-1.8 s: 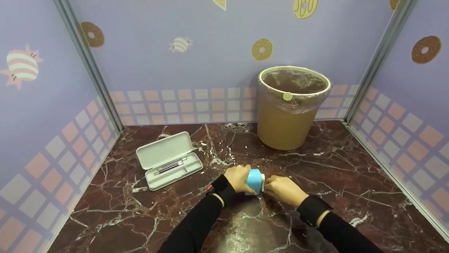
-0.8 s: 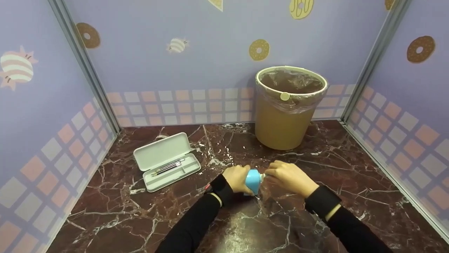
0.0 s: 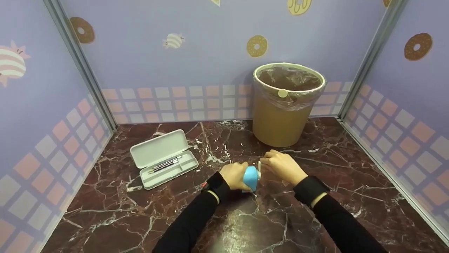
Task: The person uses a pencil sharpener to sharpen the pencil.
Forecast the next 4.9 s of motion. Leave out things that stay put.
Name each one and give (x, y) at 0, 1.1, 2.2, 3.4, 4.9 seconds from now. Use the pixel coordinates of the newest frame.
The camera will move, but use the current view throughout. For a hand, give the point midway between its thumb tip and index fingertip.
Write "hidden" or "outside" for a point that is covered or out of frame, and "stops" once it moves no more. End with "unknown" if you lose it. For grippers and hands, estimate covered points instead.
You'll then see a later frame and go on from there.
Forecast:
right hand: (260, 163) (257, 180) (262, 170) (257, 171) (263, 186)

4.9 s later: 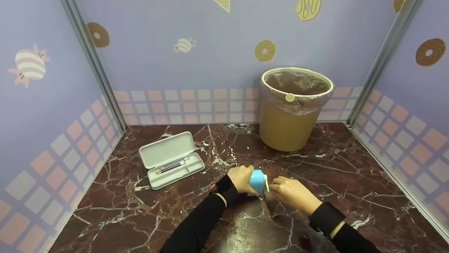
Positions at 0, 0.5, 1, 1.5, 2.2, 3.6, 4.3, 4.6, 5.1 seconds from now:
right hand: (269, 190) (269, 183) (267, 167) (263, 168) (265, 180) (270, 185) (266, 165) (265, 166) (265, 182)

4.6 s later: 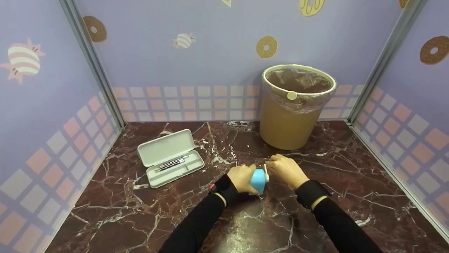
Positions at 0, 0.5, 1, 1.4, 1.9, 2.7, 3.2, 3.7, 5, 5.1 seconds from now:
right hand: (265, 165) (265, 181) (269, 192) (271, 181) (268, 164) (266, 176) (265, 184) (266, 188) (268, 164) (268, 164)

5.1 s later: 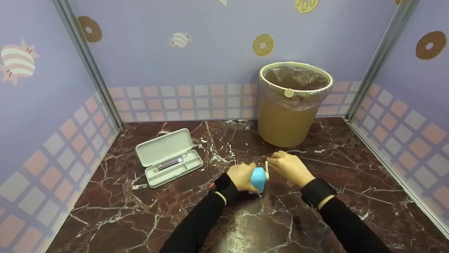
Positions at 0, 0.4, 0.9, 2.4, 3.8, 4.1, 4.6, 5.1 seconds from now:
right hand: (266, 162) (264, 170) (266, 179) (269, 173) (266, 174) (267, 178) (266, 181) (267, 171)

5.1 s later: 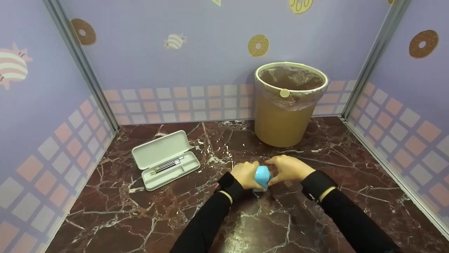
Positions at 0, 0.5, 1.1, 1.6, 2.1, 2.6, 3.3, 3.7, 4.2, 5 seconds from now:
brown wooden pencil: hidden hidden (249, 174) (245, 175) (244, 176) (242, 175) (241, 175) stops
left hand: (257, 177) (262, 176) (255, 169) (243, 173) (241, 174) (240, 173) (239, 173) (237, 174) stops

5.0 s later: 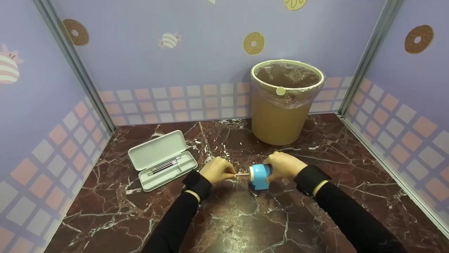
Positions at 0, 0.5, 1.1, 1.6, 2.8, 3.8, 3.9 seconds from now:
brown wooden pencil: (236, 174) (235, 174) (235, 175) (234, 174) (233, 176) (220, 176) (221, 176)
left hand: (233, 173) (232, 173) (231, 173) (232, 174) (229, 174) (218, 176) (219, 175)

